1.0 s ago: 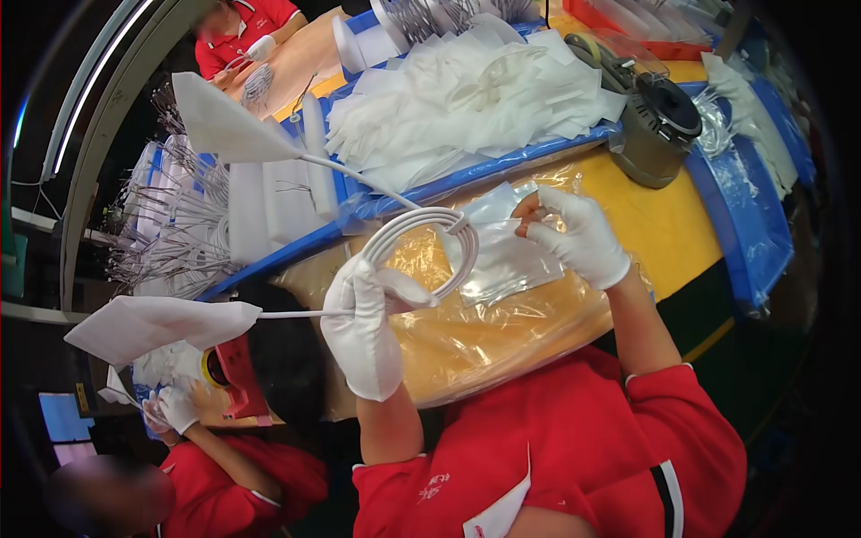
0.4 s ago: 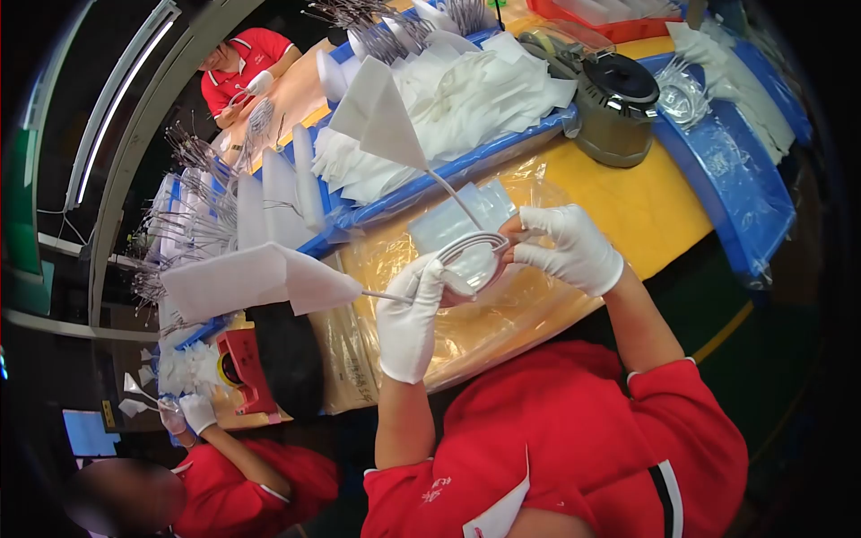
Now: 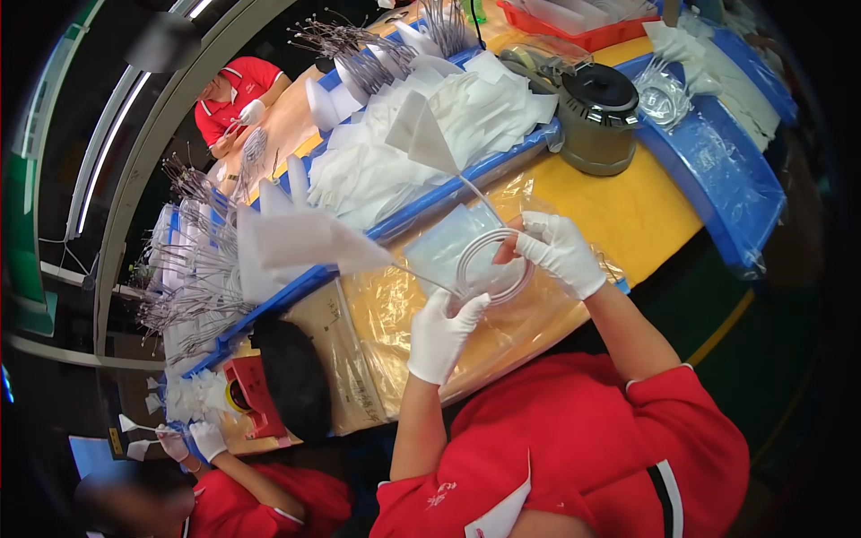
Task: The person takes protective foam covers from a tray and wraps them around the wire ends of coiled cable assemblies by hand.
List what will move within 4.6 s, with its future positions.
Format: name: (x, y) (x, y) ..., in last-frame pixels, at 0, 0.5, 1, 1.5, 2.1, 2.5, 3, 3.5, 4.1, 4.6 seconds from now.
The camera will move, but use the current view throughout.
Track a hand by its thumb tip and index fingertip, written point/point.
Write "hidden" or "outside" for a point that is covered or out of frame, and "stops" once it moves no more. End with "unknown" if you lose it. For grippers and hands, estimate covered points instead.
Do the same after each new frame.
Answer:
coiled white cable with foam-covered ends: (491, 265) (473, 317) (489, 301) (483, 281) (464, 293) (470, 283) (464, 291) (465, 290) (470, 274) (686, 70)
small clear plastic bag: (498, 280) (478, 340) (489, 313) (486, 285) (470, 297) (474, 288) (467, 297) (470, 299) (474, 281) (683, 76)
left hand: (473, 291)/(476, 296) (443, 323)/(442, 335) (453, 314)/(456, 314) (449, 280)/(462, 269) (426, 281)/(445, 277) (434, 266)/(462, 262) (438, 274)/(461, 267) (449, 276)/(453, 271) (446, 280)/(456, 270) (421, 281)/(426, 270)
right hand: (508, 239)/(500, 249) (490, 281)/(479, 297) (481, 243)/(486, 254) (556, 167)/(555, 151) (640, 117)/(646, 121) (480, 242)/(477, 243) (466, 252)/(458, 240) (465, 269)/(464, 261) (498, 245)/(492, 222) (703, 84)/(697, 83)

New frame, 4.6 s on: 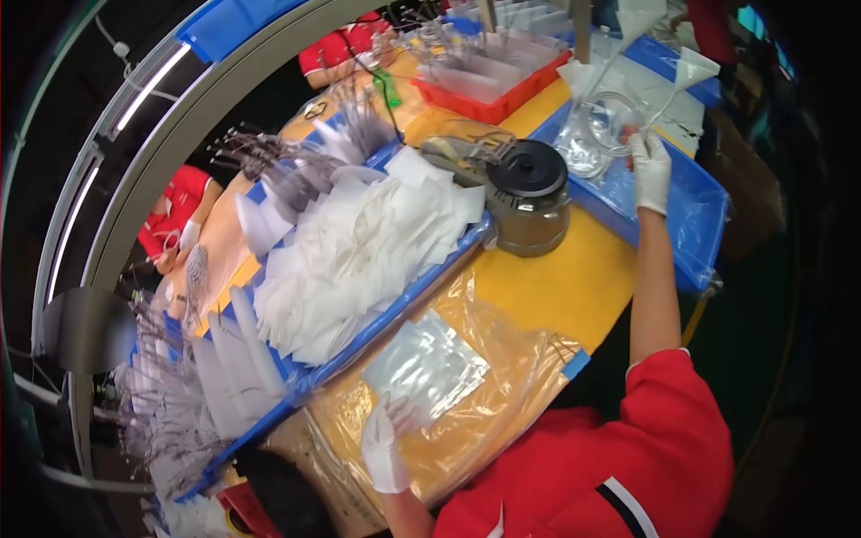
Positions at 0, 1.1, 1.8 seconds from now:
coiled cable with bare wire ends: hidden (234, 395) (346, 465)
left hand: (386, 414)/(387, 395) (248, 394)/(249, 395) (345, 486)/(339, 476)
right hand: (631, 131)/(624, 130) (516, 207)/(503, 193) (368, 446)/(372, 433)

